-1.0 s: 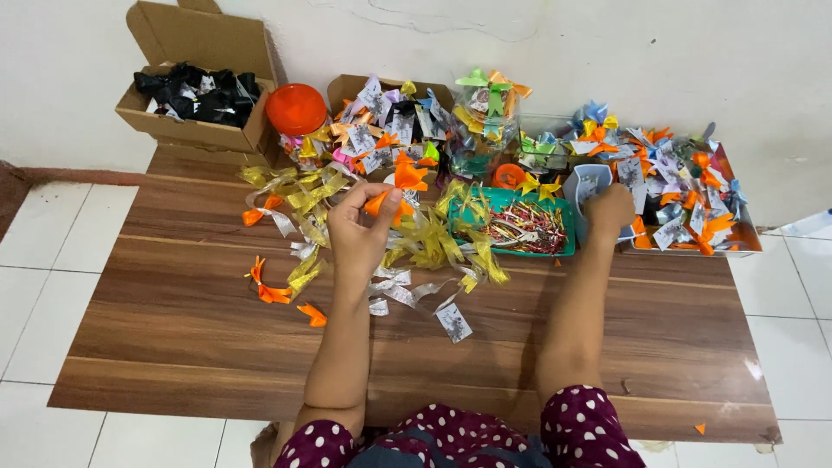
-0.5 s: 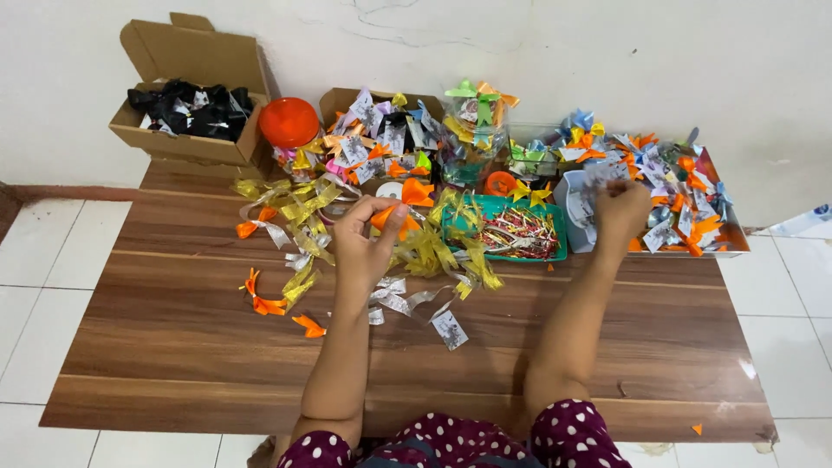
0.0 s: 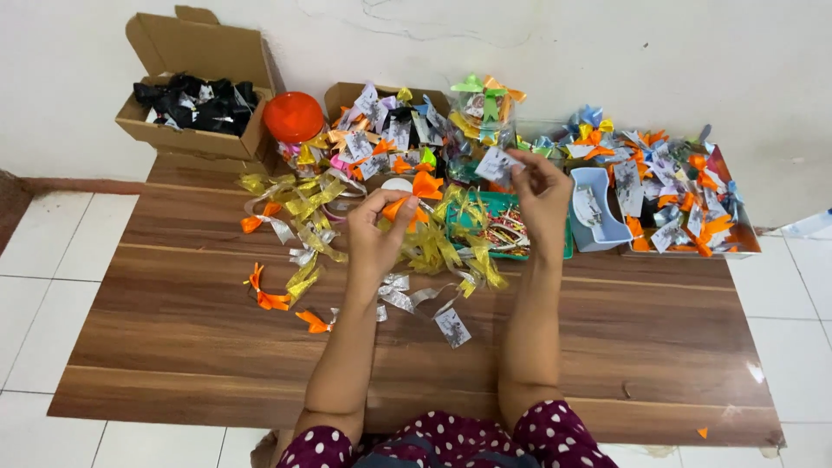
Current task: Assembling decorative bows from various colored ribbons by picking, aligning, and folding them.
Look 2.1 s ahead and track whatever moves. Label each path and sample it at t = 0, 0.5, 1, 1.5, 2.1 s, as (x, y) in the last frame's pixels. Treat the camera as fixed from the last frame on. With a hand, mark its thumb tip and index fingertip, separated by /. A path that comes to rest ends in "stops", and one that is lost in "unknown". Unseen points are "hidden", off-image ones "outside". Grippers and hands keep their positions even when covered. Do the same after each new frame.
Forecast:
orange ribbon bow: (415, 200) (425, 219) (457, 235) (449, 226) (454, 234)
small printed paper tag: (497, 165) (499, 213) (497, 229) (496, 247) (501, 243)
left hand: (417, 198)/(415, 201) (429, 218)/(427, 220) (464, 252)/(459, 231) (448, 231)/(446, 224) (461, 237)/(457, 233)
right hand: (512, 169)/(510, 153) (514, 199)/(495, 209) (470, 219)/(468, 219) (454, 237)/(466, 190) (464, 223)/(466, 224)

